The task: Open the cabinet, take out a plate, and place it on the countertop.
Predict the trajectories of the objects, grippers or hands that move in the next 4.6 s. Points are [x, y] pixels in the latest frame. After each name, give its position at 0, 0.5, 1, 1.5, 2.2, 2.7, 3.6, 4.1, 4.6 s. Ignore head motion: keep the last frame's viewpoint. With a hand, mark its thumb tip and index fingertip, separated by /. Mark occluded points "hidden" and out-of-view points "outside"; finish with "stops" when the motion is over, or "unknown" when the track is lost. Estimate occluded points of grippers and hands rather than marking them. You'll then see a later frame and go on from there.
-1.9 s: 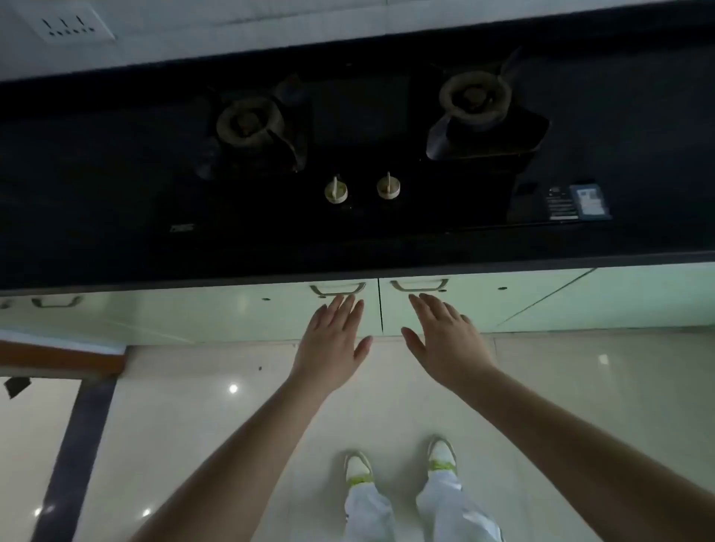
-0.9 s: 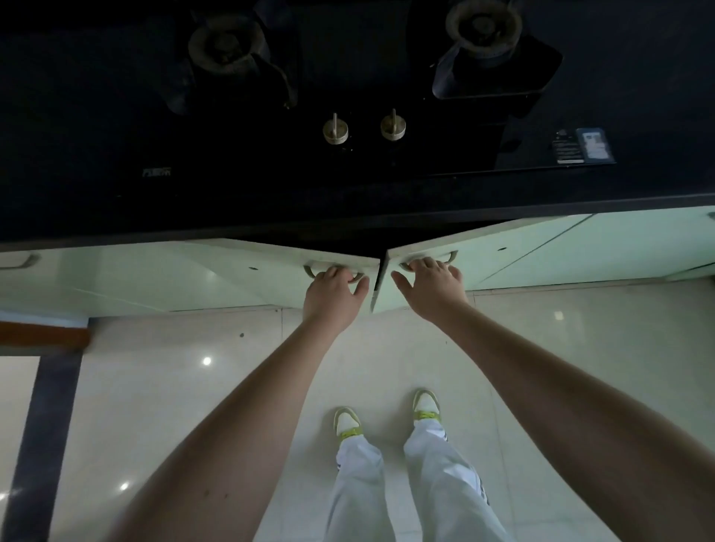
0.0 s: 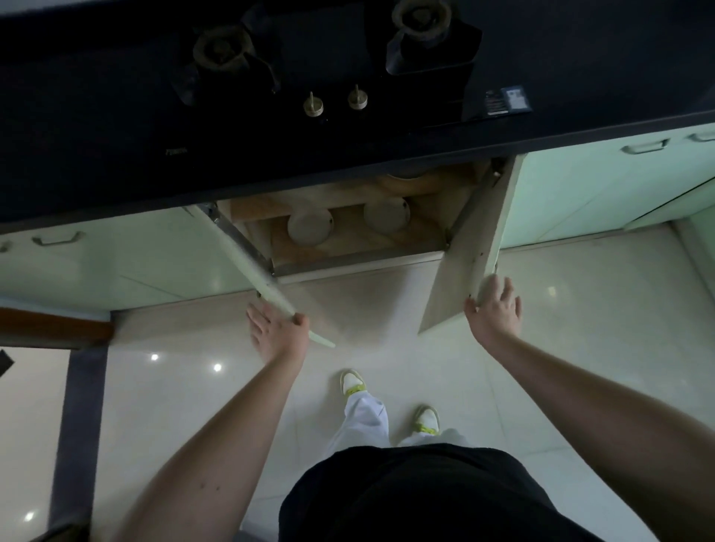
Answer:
pale green cabinet door: [259, 276] [254, 297] [235, 302] [225, 297] stops
pale green cabinet door: [475, 251] [495, 261] [513, 260] [520, 256] stops
left hand: [294, 316]/[259, 302] [252, 359]/[246, 330] [223, 374]/[208, 354] [260, 358]/[245, 333] [333, 336]/[311, 302] [274, 323]/[259, 290] [306, 252]/[291, 227] [311, 238]/[294, 217] [310, 220]/[295, 204]
right hand: [471, 301]/[494, 277] [518, 330]/[520, 297] [547, 327]/[557, 306] [523, 316]/[530, 288] [452, 302]/[461, 262] [371, 295]/[384, 255] [350, 232]/[357, 206] [335, 219]/[339, 197] [329, 214]/[332, 196]

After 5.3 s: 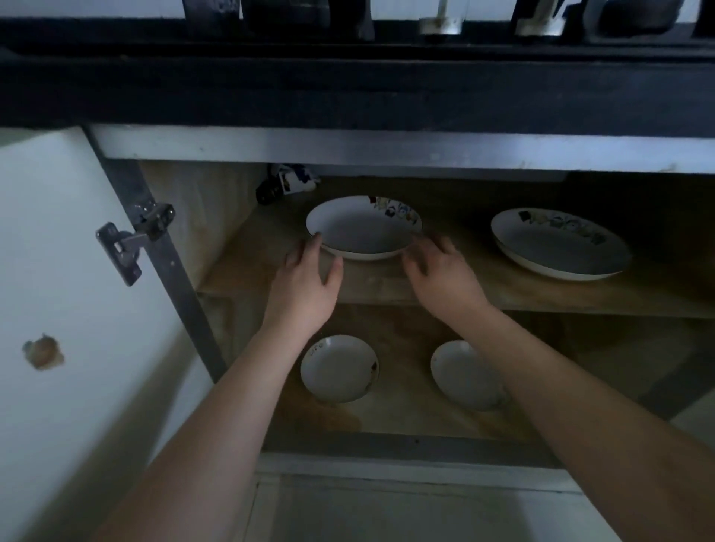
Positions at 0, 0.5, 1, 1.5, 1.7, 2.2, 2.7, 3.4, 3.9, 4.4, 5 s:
white plate with cartoon rim: [364, 227] [364, 227] [371, 233] [372, 240] [378, 249] [397, 244] [394, 282] hidden hidden hidden hidden
left hand: [340, 256]/[320, 229] [290, 204]/[309, 212] [283, 201]/[318, 225] [272, 215]/[307, 231] [293, 231]/[309, 237] [325, 263]/[322, 241] [303, 299]/[301, 276] unknown
right hand: [406, 255]/[410, 238] [431, 224]/[420, 229] [437, 207]/[413, 209] [445, 222]/[428, 222] [454, 237]/[439, 236] [459, 261]/[448, 249] [486, 317]/[471, 305] unknown

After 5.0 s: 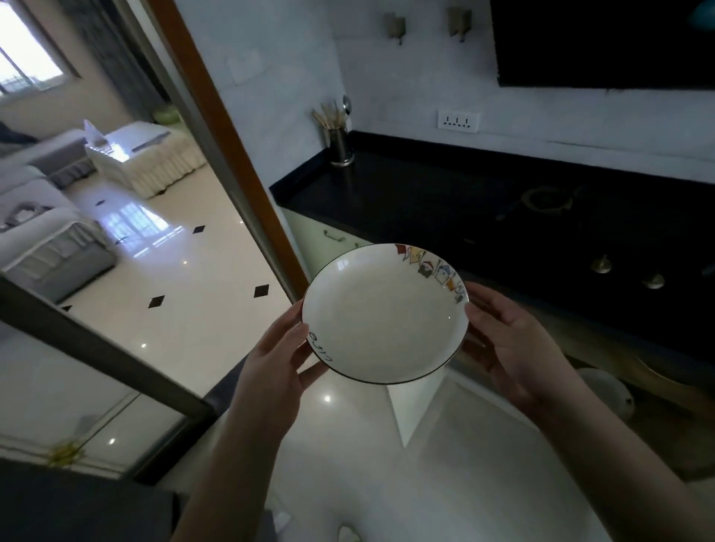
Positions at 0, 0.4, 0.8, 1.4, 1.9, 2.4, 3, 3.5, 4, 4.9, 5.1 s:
white plate with cartoon rim: [385, 313] [274, 269] [253, 233] [245, 180] [253, 160] [304, 157] [326, 167] [333, 174] stops
left hand: [307, 325]/[308, 304] [213, 280]/[216, 266] [206, 245]/[210, 233] [207, 188]/[208, 179] [224, 160]/[228, 153] [281, 153]/[285, 151] [307, 171]/[311, 169] [313, 175]/[318, 174] [315, 178]/[320, 176] [310, 161]/[315, 156] [311, 163]/[317, 158]
right hand: [467, 307]/[457, 285] [339, 264]/[331, 249] [306, 229]/[299, 216] [287, 177]/[283, 167] [286, 164]/[286, 155] [327, 162]/[329, 154] [343, 169]/[343, 158] [348, 176]/[354, 171] [348, 180]/[356, 178] [352, 167]/[355, 169] [342, 169]/[347, 168]

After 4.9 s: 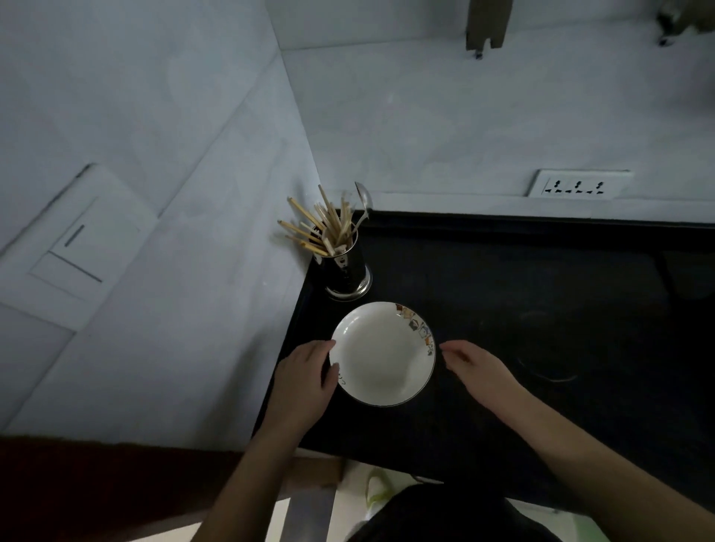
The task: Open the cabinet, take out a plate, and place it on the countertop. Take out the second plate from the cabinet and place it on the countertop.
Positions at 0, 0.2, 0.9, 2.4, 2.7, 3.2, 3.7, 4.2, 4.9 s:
left hand: [336, 362]/[334, 338] [358, 384]/[353, 351] [340, 409]/[342, 356] unknown
right hand: [445, 352]/[439, 343] [435, 371]/[430, 351] [419, 410]/[428, 366] unknown

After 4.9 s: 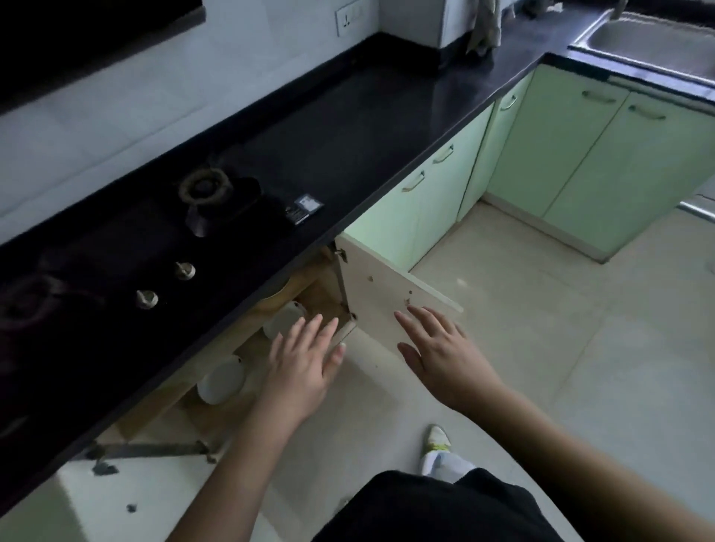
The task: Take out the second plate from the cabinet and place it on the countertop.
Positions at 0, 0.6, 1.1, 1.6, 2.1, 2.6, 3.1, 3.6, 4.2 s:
white plate with cartoon rim: [275, 289] [275, 289] [275, 289] [275, 289] [275, 289] [275, 289] [275, 289] [275, 289] [266, 276]
left hand: [339, 344]/[333, 313] [309, 345]/[286, 323] [252, 388]/[226, 361] [268, 349]/[245, 333] [270, 333]/[252, 318] [275, 334]/[260, 323] [279, 319]/[264, 304] [264, 295]/[247, 284] [228, 286]/[236, 284]
right hand: [400, 341]/[397, 306] [356, 316]/[342, 289] [298, 352]/[287, 318] [290, 324]/[281, 308] [283, 324]/[276, 310] [287, 318]/[281, 305] [290, 311]/[284, 297] [288, 296]/[283, 284] [287, 249]/[282, 250]

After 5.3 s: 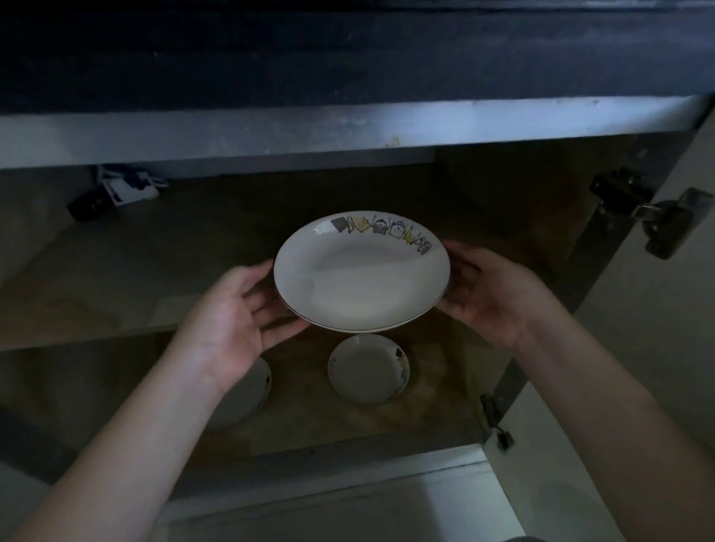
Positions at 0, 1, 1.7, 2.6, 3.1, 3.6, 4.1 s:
white plate with cartoon rim: [362, 272] [323, 351] hidden hidden hidden hidden hidden
left hand: [273, 268]/[283, 260] [121, 406]/[162, 354] unknown
right hand: [455, 253]/[438, 244] [516, 346]/[481, 308] unknown

